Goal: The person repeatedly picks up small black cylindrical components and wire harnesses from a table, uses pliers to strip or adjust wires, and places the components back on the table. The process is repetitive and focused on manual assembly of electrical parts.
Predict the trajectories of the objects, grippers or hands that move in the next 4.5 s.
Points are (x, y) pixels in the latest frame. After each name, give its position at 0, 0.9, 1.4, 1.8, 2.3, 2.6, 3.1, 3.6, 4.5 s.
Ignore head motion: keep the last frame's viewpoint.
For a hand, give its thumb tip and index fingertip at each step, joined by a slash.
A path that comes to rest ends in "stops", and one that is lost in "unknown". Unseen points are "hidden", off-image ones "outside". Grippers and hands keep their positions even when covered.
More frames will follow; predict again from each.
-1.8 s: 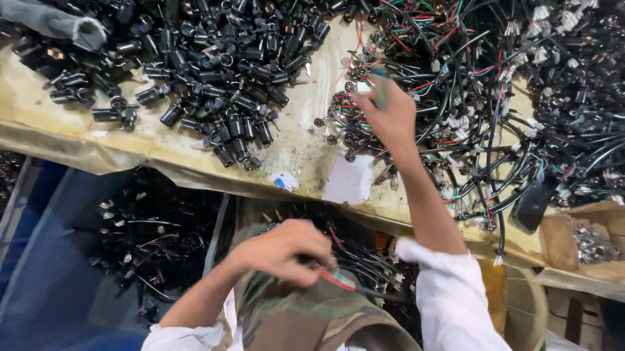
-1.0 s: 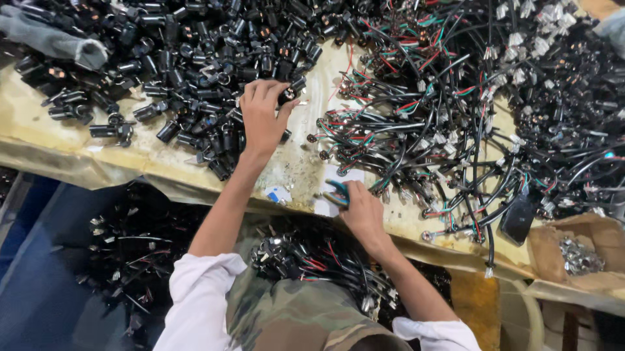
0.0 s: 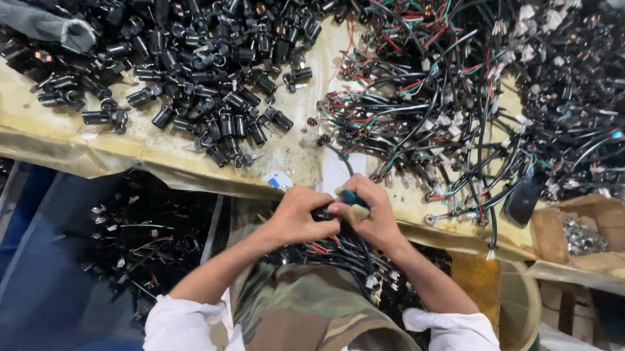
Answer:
blue-handled pliers: (352, 199) (362, 146) (340, 179) (340, 186) (494, 193) (368, 204) (359, 204) (330, 208) (355, 232)
black wire harness: (344, 162) (343, 263) hidden hidden hidden hidden hidden hidden hidden
black cylindrical switch: (299, 75) (299, 75) (297, 62) (310, 139) (307, 179) (307, 185) (307, 185) (299, 187) (311, 234)
black wire harness: hidden hidden (390, 156) (382, 155) (434, 133) (365, 153) (353, 163) (333, 160) (306, 191)
left hand: (337, 228)/(333, 213) (312, 269)/(327, 246) (309, 79)/(306, 67) (322, 150)/(307, 133) (303, 171)/(317, 167) (304, 172)/(311, 187) (300, 173)/(309, 181) (295, 170)/(303, 177) (323, 255)/(330, 245)
right hand: (327, 210)/(342, 199) (366, 137)/(363, 123) (332, 185)/(343, 175) (336, 198)/(345, 180) (438, 184)/(446, 181) (339, 199)/(352, 194) (336, 206)/(345, 203) (315, 202)/(322, 195) (328, 229)/(324, 224)

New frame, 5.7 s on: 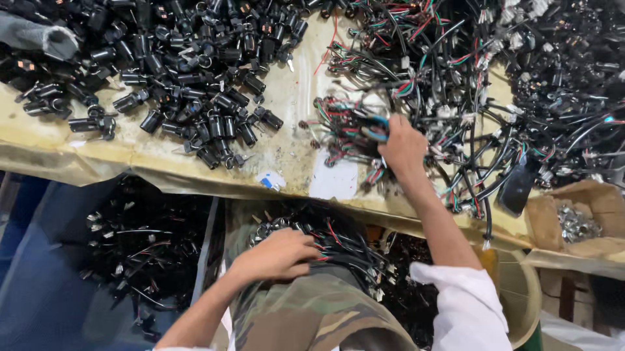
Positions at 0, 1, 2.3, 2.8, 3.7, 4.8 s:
blue-handled pliers: (377, 130) (334, 114) (361, 165) (358, 167) (337, 184) (444, 250)
heap of black cylindrical switches: (211, 96) (229, 95) (261, 80) (233, 86) stops
black cylindrical switch: hidden hidden hidden hidden (324, 101) (356, 266)
black wire harness: hidden hidden (402, 129) (402, 128) (385, 141) (354, 201)
left hand: (309, 270)/(319, 258) (246, 114)/(202, 94) (299, 50)/(291, 18) (337, 152)/(342, 96) (323, 113)/(324, 96) (368, 278)/(355, 259)
right hand: (384, 141)/(392, 125) (343, 123)/(344, 105) (363, 167)/(360, 155) (355, 164)/(359, 156) (345, 193)/(349, 177) (479, 271)/(420, 260)

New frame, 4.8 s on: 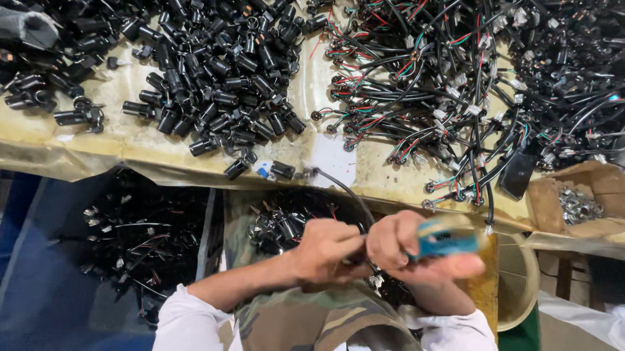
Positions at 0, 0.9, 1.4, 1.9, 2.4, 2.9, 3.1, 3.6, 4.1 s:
blue-handled pliers: (441, 241) (400, 95) (340, 163) (355, 160) (352, 216) (415, 219) (419, 242) (326, 131) (317, 174)
black cylindrical switch: (283, 170) (273, 171) (307, 157) (321, 173) (321, 220) (340, 254) (336, 251) hidden hidden
black wire harness: hidden hidden (383, 142) (379, 130) (321, 156) (346, 184) (350, 187) (339, 246) hidden
black cylindrical switch: (237, 168) (237, 168) (237, 168) (237, 168) (237, 168) (237, 168) (237, 168) (237, 168) (246, 158)
left hand: (366, 269)/(352, 251) (275, 195)/(289, 175) (317, 171)/(305, 147) (319, 183)/(334, 166) (336, 242)/(338, 227) (352, 269)/(343, 253) (359, 263)/(347, 250) (301, 261)/(317, 244) (255, 162)/(246, 139)
right hand: (477, 262)/(418, 252) (389, 97)/(394, 82) (345, 170)/(342, 154) (350, 168)/(353, 155) (327, 221)/(334, 202) (438, 236)/(393, 247) (412, 258)/(382, 256) (322, 130)/(320, 123) (322, 182)/(319, 167)

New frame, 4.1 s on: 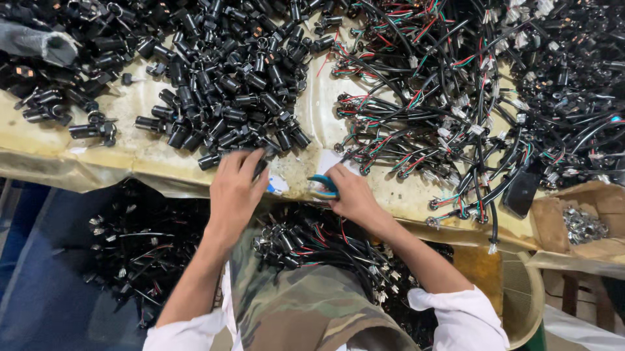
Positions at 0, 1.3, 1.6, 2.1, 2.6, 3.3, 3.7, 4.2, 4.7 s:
blue-handled pliers: (325, 186) (349, 171) (362, 222) (372, 212) (364, 212) (353, 211) (344, 201) (351, 206) (411, 242)
black cylindrical switch: (260, 168) (308, 180) (325, 226) (324, 211) (318, 204) (317, 219) (313, 213) (317, 218) (338, 256)
black wire harness: (363, 148) (373, 144) (325, 143) (348, 173) (325, 172) (364, 155) (312, 163) (313, 170) (330, 196)
left hand: (267, 172)/(260, 150) (316, 185)/(321, 181) (339, 249)/(340, 234) (342, 220)/(340, 208) (335, 199)/(332, 199) (332, 236)/(335, 221) (326, 226)/(317, 214) (329, 235)/(322, 224) (355, 269)/(344, 253)
right hand: (329, 195)/(328, 180) (338, 181)/(342, 167) (352, 233)/(349, 220) (344, 215)/(361, 205) (349, 212)/(353, 200) (335, 226)/(338, 213) (319, 206)/(329, 202) (323, 214)/(333, 210) (452, 271)/(392, 258)

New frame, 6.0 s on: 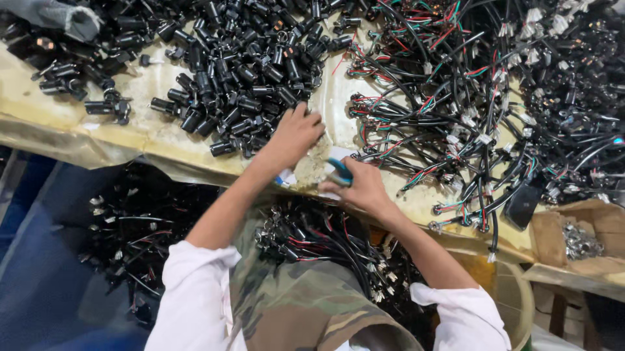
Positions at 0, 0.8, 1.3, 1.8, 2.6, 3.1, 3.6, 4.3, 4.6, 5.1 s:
blue-handled pliers: (340, 173) (400, 170) (357, 215) (440, 258) (317, 191) (337, 178) (369, 173) (401, 233) (431, 240) (368, 148)
black cylindrical switch: (312, 121) (326, 188) (329, 211) (358, 249) hidden hidden hidden hidden hidden hidden
black wire harness: (386, 156) (377, 158) (350, 166) (376, 191) (349, 261) hidden hidden hidden hidden hidden
black cylindrical switch: hidden hidden hidden hidden hidden (310, 126) (323, 190) (335, 227) (351, 263) hidden
black wire harness: hidden hidden (359, 165) (359, 165) (358, 163) (384, 162) (395, 160) (331, 177) (352, 196) (349, 256)
left hand: (313, 143)/(323, 128) (336, 205)/(341, 193) (340, 230)/(332, 218) (370, 269)/(357, 254) (299, 266)/(316, 256) (317, 140)/(317, 118) (344, 206)/(331, 177) (346, 236)/(348, 223) (364, 275)/(354, 261) (312, 265)/(327, 253)
right hand: (326, 188)/(344, 177) (370, 172)/(379, 169) (335, 204)/(346, 195) (439, 258)/(406, 261) (312, 188)/(309, 176) (335, 188)/(343, 170) (352, 175)/(357, 168) (361, 225)/(372, 223) (439, 250)/(401, 256) (368, 149)/(369, 140)

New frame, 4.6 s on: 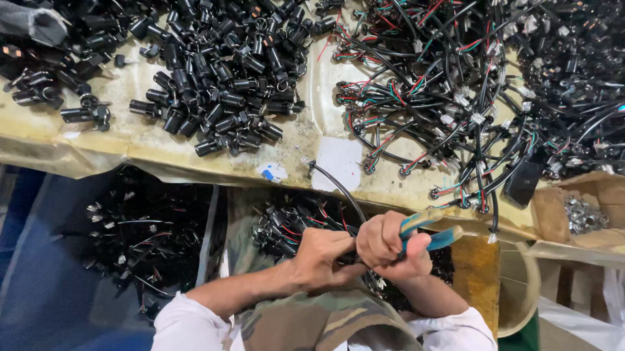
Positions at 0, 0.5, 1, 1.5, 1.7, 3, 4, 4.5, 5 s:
blue-handled pliers: (426, 231) (358, 135) (326, 172) (332, 174) (340, 172) (363, 210) (423, 107) (331, 166) (352, 168)
black wire harness: (342, 190) (346, 250) hidden hidden hidden hidden hidden hidden hidden
black cylindrical switch: hidden hidden (273, 135) (295, 131) (311, 161) (326, 212) hidden hidden hidden
black wire harness: hidden hidden (371, 142) (376, 142) (381, 141) (349, 158) (344, 244) hidden hidden
black cylindrical switch: hidden hidden hidden hidden hidden hidden (281, 100) (285, 96) (316, 162)
black wire harness: hidden hidden hidden hidden hidden hidden (404, 108) (387, 140) (377, 134)
left hand: (361, 268)/(350, 254) (309, 260)/(324, 248) (284, 139)/(280, 120) (305, 138)/(303, 120) (295, 148)/(323, 148) (337, 230)/(331, 217) (303, 257)/(323, 233) (290, 110)/(285, 94) (325, 175)/(320, 154)
right hand: (434, 242)/(397, 249) (358, 136)/(358, 127) (329, 170)/(332, 163) (330, 184)/(336, 167) (340, 178)/(347, 165) (332, 214)/(350, 208) (413, 97)/(420, 99) (333, 178)/(340, 163) (343, 171)/(350, 161)

